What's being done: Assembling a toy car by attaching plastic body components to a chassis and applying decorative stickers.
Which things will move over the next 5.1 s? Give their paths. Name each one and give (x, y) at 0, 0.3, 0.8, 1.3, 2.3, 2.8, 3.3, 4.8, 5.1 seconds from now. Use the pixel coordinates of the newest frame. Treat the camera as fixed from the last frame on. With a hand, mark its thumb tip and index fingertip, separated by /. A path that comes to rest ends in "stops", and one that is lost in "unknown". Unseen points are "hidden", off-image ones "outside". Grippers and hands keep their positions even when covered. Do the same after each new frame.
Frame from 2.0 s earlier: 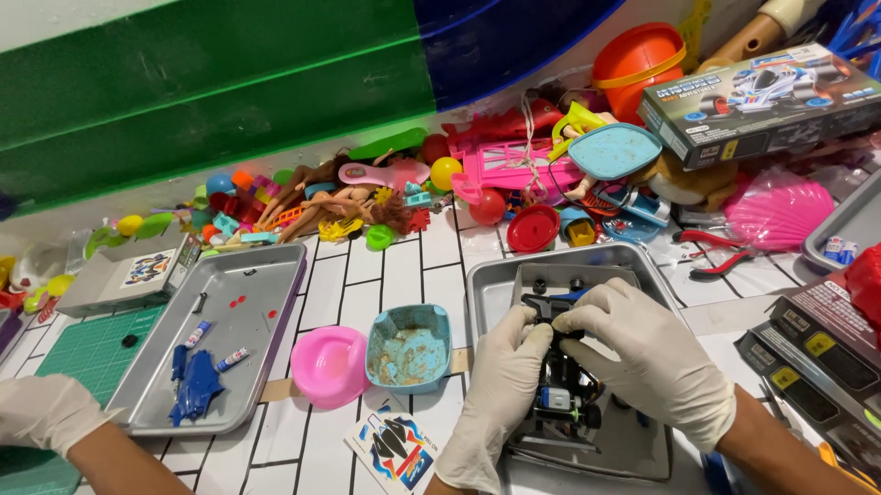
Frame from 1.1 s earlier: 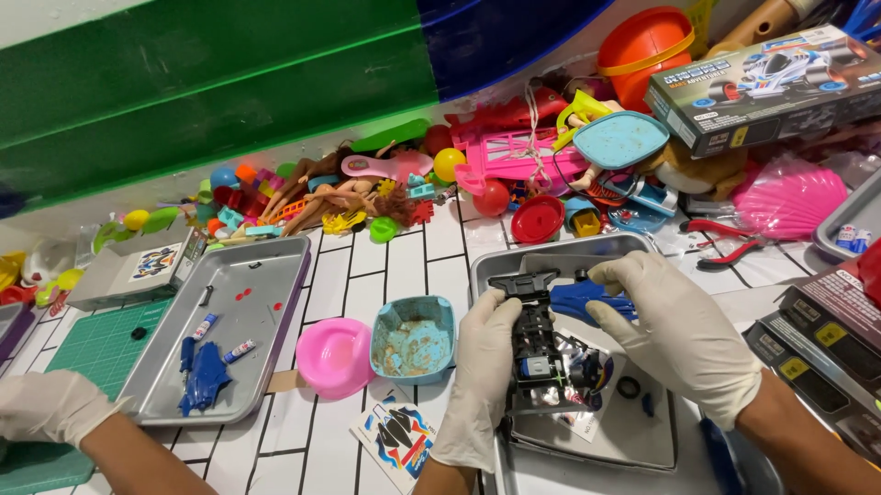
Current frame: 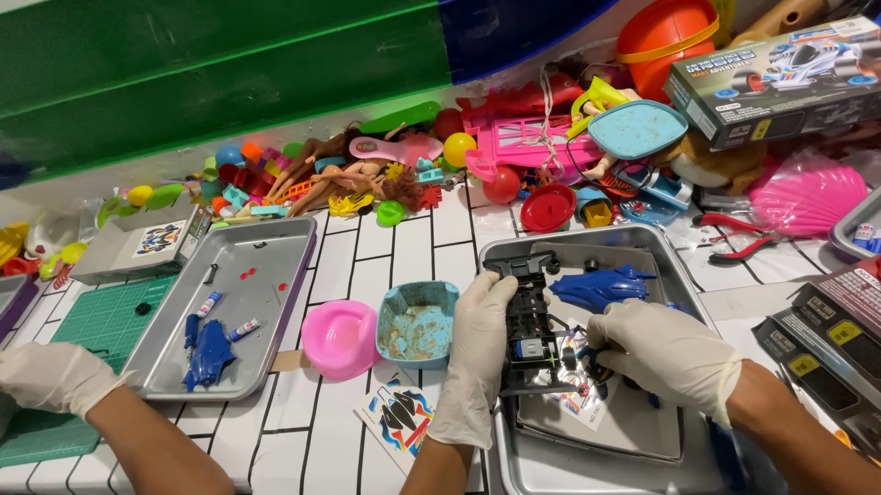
black toy car chassis: (529, 325) (529, 319) (520, 304) (525, 307) (562, 342) (571, 348) (574, 350) stops
left hand: (513, 280)/(504, 304) (512, 282)/(514, 288) (514, 293)/(495, 259) (519, 295)/(499, 257) (548, 296)/(546, 301) (561, 302)/(541, 325) (563, 307)/(542, 328) (569, 303)/(575, 301) (572, 304)/(581, 292)
right hand: (606, 358)/(604, 355) (603, 357)/(624, 359) (645, 319)/(631, 326) (648, 314)/(648, 313) (607, 302)/(587, 285) (592, 309)/(585, 303) (592, 308)/(576, 303) (591, 308)/(579, 260) (589, 307)/(577, 264)

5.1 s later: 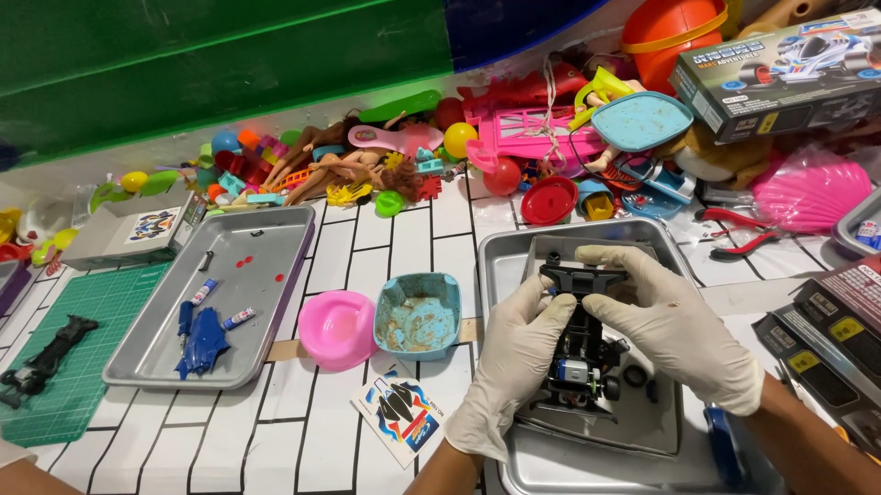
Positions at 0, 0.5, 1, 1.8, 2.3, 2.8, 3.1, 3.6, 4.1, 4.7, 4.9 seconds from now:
black toy car chassis: (577, 338) (576, 340) (577, 340) (554, 322) (515, 300) (520, 299) (528, 301) (547, 315) (557, 324) stops
black wheel with metal axle: (616, 347) (616, 347) (616, 347) (616, 347) (616, 347) (597, 336) (624, 286) (600, 283) (596, 282) (582, 292) (583, 293)
left hand: (571, 297)/(581, 285) (568, 295)/(570, 299) (570, 297)/(573, 301) (533, 279)/(536, 285) (504, 277)/(501, 261) (515, 287)/(519, 270) (534, 295)/(533, 266) (546, 305)/(543, 286) (559, 303)/(554, 291) (564, 297)/(562, 287) (561, 296)/(561, 281)
right hand: (588, 300)/(577, 256) (588, 310)/(578, 261) (587, 306)/(579, 260) (609, 281)/(602, 241) (626, 302)/(620, 262) (602, 347)/(602, 326) (602, 298)/(605, 284) (589, 295)/(578, 272) (590, 301)/(582, 272) (588, 301)/(588, 289) (587, 296)/(580, 282)

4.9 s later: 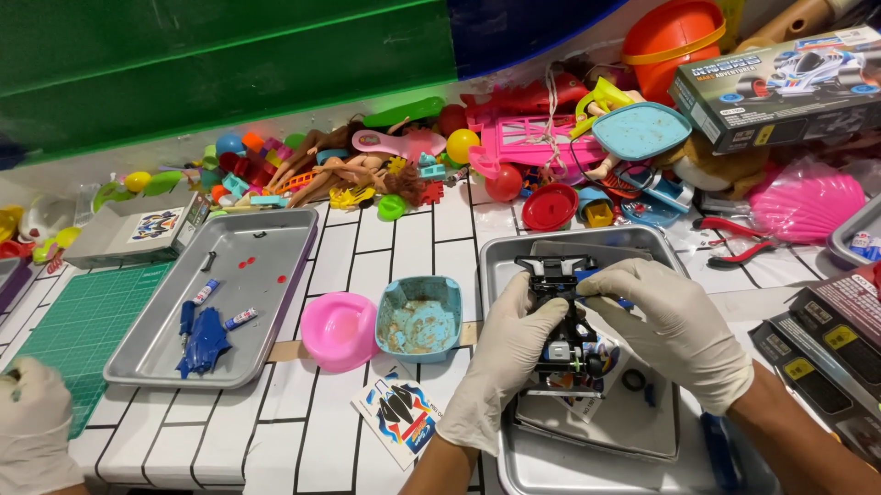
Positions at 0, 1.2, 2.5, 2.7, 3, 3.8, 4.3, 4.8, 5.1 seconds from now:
black toy car chassis: (560, 327) (577, 342) (573, 341) (572, 342) (572, 342) (571, 344) (573, 339) (529, 310) (529, 305)
left hand: (564, 300)/(563, 285) (558, 291)/(572, 305) (559, 292)/(574, 302) (557, 293)/(559, 316) (559, 293)/(557, 317) (556, 292)/(547, 326) (563, 293)/(552, 316) (517, 291)/(522, 282) (522, 284)/(520, 269)
right hand: (589, 301)/(582, 287) (586, 305)/(579, 279) (594, 301)/(606, 284) (595, 297)/(614, 289) (593, 299)/(614, 288) (596, 301)/(622, 290) (594, 296)/(623, 286) (596, 343)/(593, 332) (609, 312)/(590, 291)

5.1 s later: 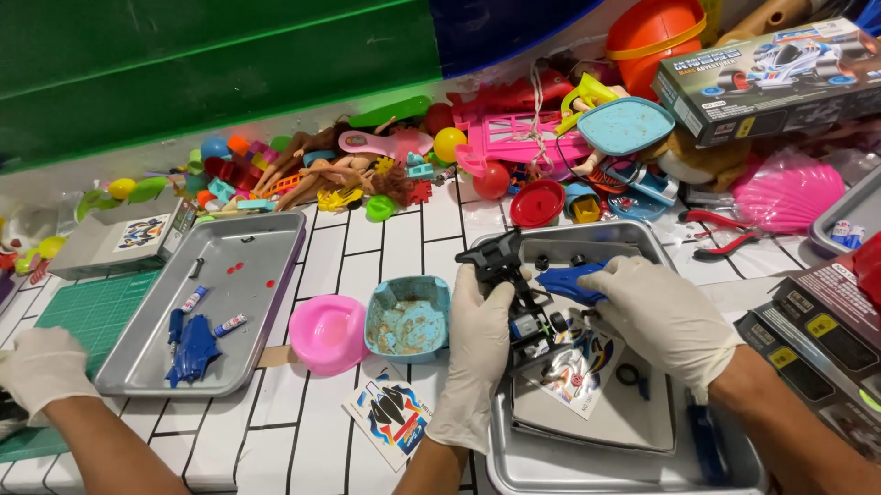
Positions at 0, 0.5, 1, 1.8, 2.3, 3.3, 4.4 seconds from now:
black toy car chassis: (516, 302) (490, 288) (482, 288) (503, 297) (538, 318) (547, 328) (547, 320)
blue car body shell: (571, 282) (574, 304) (573, 324) (599, 339) stops
left hand: (508, 282)/(507, 266) (480, 275)/(477, 267) (469, 274)/(456, 251) (491, 282)/(483, 265) (537, 303)/(532, 266) (545, 291)/(552, 280) (537, 288)/(537, 277)
right hand: (597, 307)/(578, 286) (606, 290)/(593, 283) (598, 304)/(597, 315) (608, 320)/(569, 291) (587, 300)/(591, 293) (581, 287)/(577, 278) (585, 284)/(578, 277)

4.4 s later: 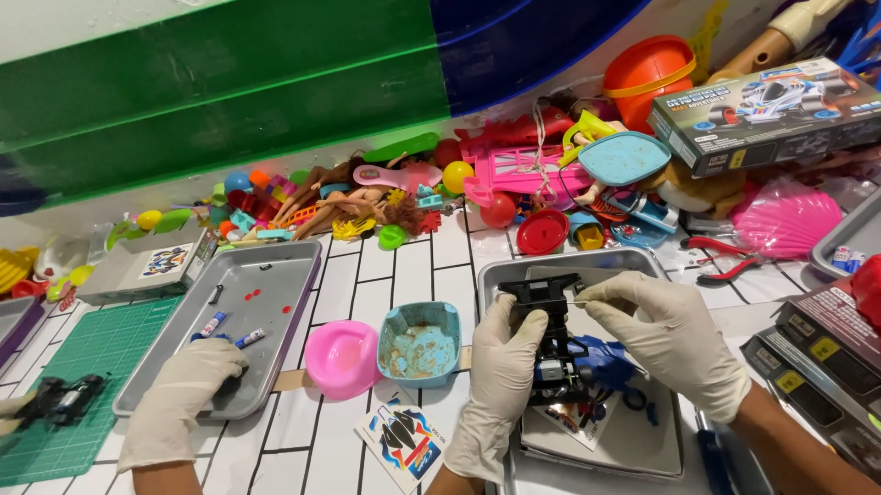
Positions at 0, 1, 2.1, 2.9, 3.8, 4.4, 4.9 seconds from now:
left hand: (542, 310)/(541, 300) (559, 316)/(560, 289) (531, 306)/(505, 303) (537, 307)/(512, 302) (547, 308)/(519, 304) (549, 307)/(524, 302) (551, 308)/(529, 307)
right hand: (587, 306)/(580, 300) (589, 318)/(586, 305) (613, 306)/(597, 296) (586, 304)/(582, 294) (574, 307)/(566, 281) (571, 306)/(568, 287) (581, 308)/(578, 295)

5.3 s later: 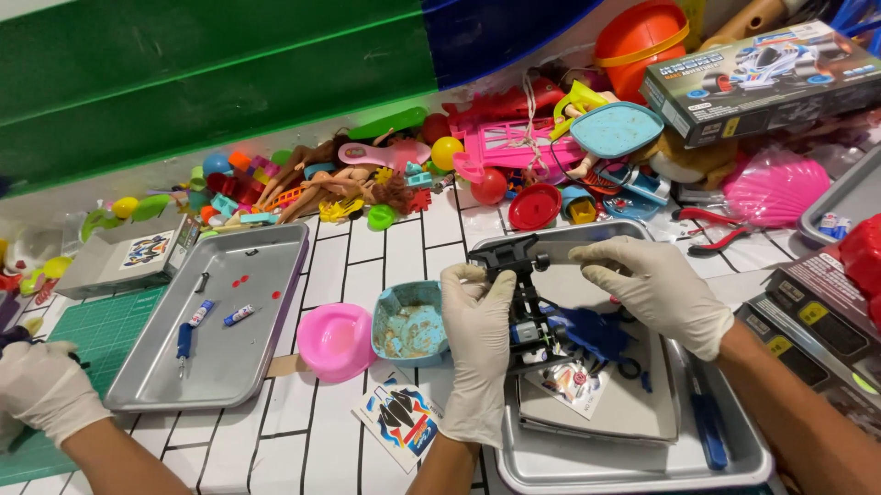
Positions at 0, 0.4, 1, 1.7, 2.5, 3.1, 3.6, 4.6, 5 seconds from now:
black toy car chassis: (522, 302) (528, 309) (534, 315) (496, 280) (596, 334) (512, 270) (519, 271) (524, 271) (504, 267)
small black wheel hub: (542, 261) (543, 261) (546, 272) hidden hidden (577, 282) (557, 300) (555, 305) (548, 297)
left hand: (508, 275)/(484, 275) (510, 275)/(486, 274) (520, 283)/(495, 281) (469, 272)/(438, 253) (584, 344)/(590, 291) (533, 293)/(515, 255) (534, 293)/(516, 246) (542, 294)/(502, 237) (531, 296)/(476, 243)
right hand: (587, 272)/(573, 257) (543, 297)/(555, 274) (559, 280)/(547, 264) (565, 297)/(544, 320) (599, 263)/(613, 276) (574, 296)/(562, 275) (563, 312)/(547, 295) (569, 305)/(560, 293) (619, 324)/(626, 305)

